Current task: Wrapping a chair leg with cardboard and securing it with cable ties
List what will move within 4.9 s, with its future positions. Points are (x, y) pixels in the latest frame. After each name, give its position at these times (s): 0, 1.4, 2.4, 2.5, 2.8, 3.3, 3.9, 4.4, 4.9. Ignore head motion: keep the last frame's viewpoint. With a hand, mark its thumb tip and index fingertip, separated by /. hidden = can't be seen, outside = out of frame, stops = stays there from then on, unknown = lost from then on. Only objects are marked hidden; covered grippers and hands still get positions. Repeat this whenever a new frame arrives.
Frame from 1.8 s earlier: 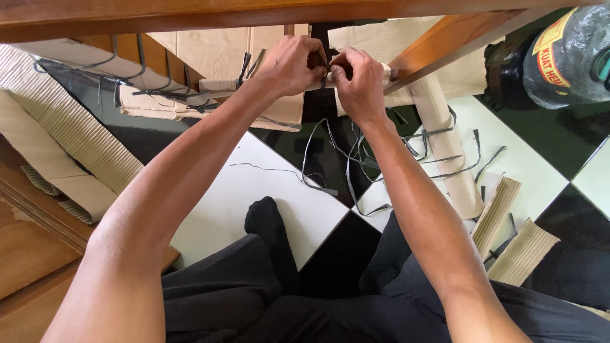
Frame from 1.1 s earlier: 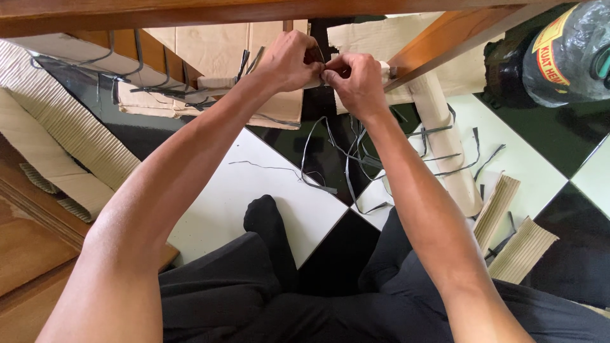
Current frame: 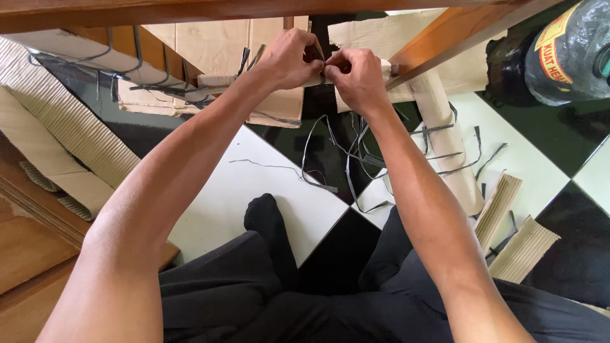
black plastic tie: (323, 69) (328, 68) (333, 68) (334, 68) (333, 70) (338, 68) (338, 68) (338, 68) hidden
black plastic tie: (306, 145) (306, 145) (306, 145) (306, 145) (306, 145) (306, 145) (306, 145) (334, 93) (366, 90)
left hand: (315, 67)/(317, 60) (320, 70)/(324, 66) (325, 75)/(316, 71) (323, 77)/(314, 73) (319, 80)/(317, 76) (328, 84)/(326, 72) (372, 326)/(396, 325) (291, 133)/(290, 133) (355, 78)/(363, 54)
right hand: (326, 70)/(325, 70) (334, 69)/(336, 66) (336, 60)/(339, 64) (338, 59)/(342, 64) (341, 58)/(343, 65) (355, 61)/(357, 79) (317, 119)/(311, 107) (367, 104)/(362, 109) (380, 90)/(380, 90)

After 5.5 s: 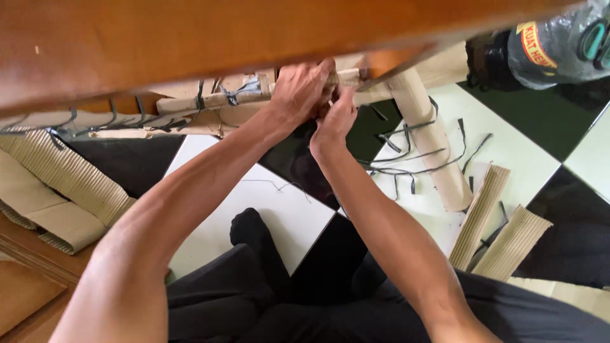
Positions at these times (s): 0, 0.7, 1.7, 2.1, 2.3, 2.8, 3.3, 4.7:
black plastic tie: (331, 95) (335, 99) (322, 75) (321, 69) (329, 80) (335, 99) (331, 101) (327, 82)
left hand: (329, 81)/(327, 73) (320, 68)/(317, 75) (315, 72)/(315, 67) (318, 57)/(315, 59) (309, 84)/(311, 78) (293, 82)/(295, 74) (240, 132)/(241, 114) (311, 57)/(305, 68)
right hand: (342, 87)/(333, 92) (341, 93)/(328, 100) (335, 58)/(331, 42) (331, 61)/(332, 59) (337, 105)/(333, 117) (332, 102)/(331, 99) (326, 103)/(329, 93) (335, 110)/(332, 101)

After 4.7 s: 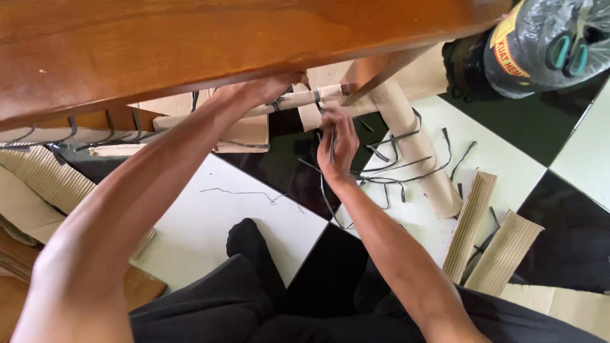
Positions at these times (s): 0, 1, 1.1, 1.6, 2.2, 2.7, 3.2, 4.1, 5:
black plastic tie: (317, 98) (322, 96) (321, 96) (323, 78) (321, 68) (322, 81) (325, 79) (323, 85) (322, 85)
left hand: (304, 75)/(299, 85) (313, 51)/(315, 59) (313, 49)/(314, 58) (316, 72)/(313, 70) (313, 57)/(322, 54) (322, 83)/(315, 82) (326, 66)/(322, 79) (316, 57)/(313, 65) (318, 83)/(325, 77)
right hand: (327, 124)/(323, 115) (323, 126)/(322, 127) (320, 127)/(319, 130) (322, 80)/(317, 80) (319, 72)/(315, 86) (321, 85)/(318, 78) (321, 79)/(328, 80) (325, 107)/(326, 113) (329, 79)/(328, 85)

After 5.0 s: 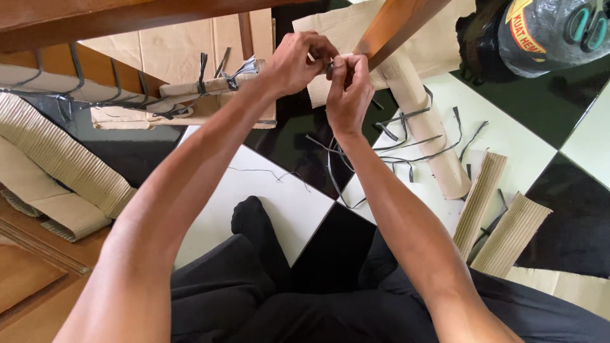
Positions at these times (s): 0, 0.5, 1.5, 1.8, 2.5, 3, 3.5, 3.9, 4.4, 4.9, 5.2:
left hand: (325, 63)/(333, 57) (319, 69)/(324, 67) (324, 76)/(322, 75) (329, 64)/(322, 64) (329, 59)/(320, 50) (321, 63)/(327, 58) (316, 69)/(328, 63) (326, 67)/(327, 66) (327, 62)/(334, 62) (332, 67)/(328, 66) (331, 68)/(325, 64)
right hand: (338, 59)/(337, 66) (334, 60)/(328, 54) (334, 51)/(340, 52) (331, 53)/(332, 55) (328, 56)/(333, 62) (334, 52)/(341, 62) stops

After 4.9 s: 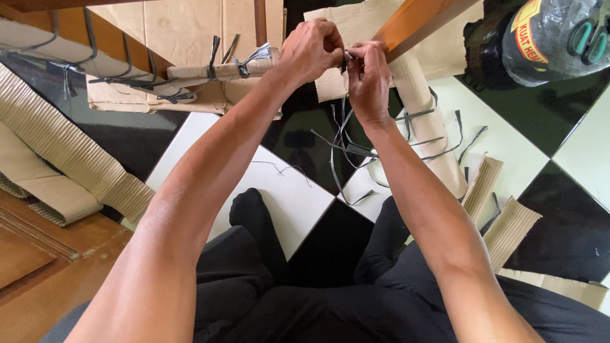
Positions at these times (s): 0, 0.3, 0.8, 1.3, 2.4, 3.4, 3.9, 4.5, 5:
rolled cardboard sheet: (426, 127) (426, 127) (426, 127) (426, 127) (426, 127) (426, 127) (426, 127) (475, 84) (477, 116)
bunch of black plastic ties: (358, 151) (358, 151) (358, 151) (358, 151) (358, 151) (358, 151) (358, 151) (358, 151) (435, 151)
left hand: (339, 56)/(335, 54) (337, 56)/(331, 52) (332, 49)/(328, 46) (316, 79)/(323, 69) (266, 205)/(259, 203) (257, 207)/(252, 204) (241, 201)/(248, 188) (267, 159)/(261, 124) (413, 165)/(405, 127)
right hand: (347, 57)/(350, 52) (344, 58)/(349, 55) (346, 70)/(351, 70) (364, 106)/(372, 106) (370, 197)/(368, 197) (372, 200)/(372, 202) (386, 192)/(388, 187) (442, 109)/(463, 89) (477, 92)/(488, 75)

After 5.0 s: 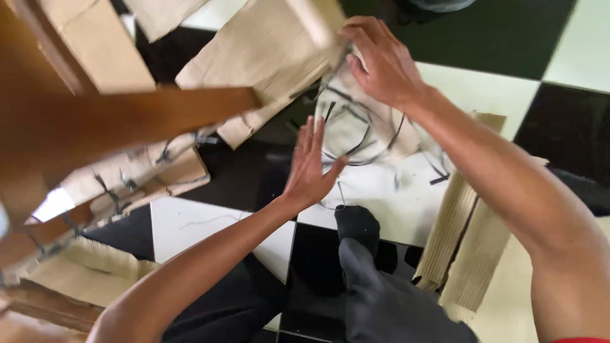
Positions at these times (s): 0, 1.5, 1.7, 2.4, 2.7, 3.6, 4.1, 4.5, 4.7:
rolled cardboard sheet: (357, 81) (316, 92) (316, 92) (340, 103) (342, 91) (258, 62) (202, 83) (202, 83) (196, 82)
bunch of black plastic ties: (351, 133) (388, 153) stops
wide corrugated cardboard strip: (481, 248) (463, 272) (463, 227) hidden hidden (543, 208) stops
left hand: (337, 158)/(313, 123) (316, 181)/(288, 164) (315, 184)/(285, 167) (348, 178)/(304, 175) (346, 176)/(303, 172) (263, 130)/(234, 94) (204, 128)/(184, 127) (208, 119)/(179, 126) (202, 117)/(161, 109)
right hand: (350, 53)/(345, 31) (422, 242)/(423, 232) (445, 208)/(442, 202) (289, 55)/(294, 15) (281, 57)/(276, 24) (259, 30)/outside (155, 58)/(145, 42) (165, 51)/(124, 20) (158, 105)/(125, 41)

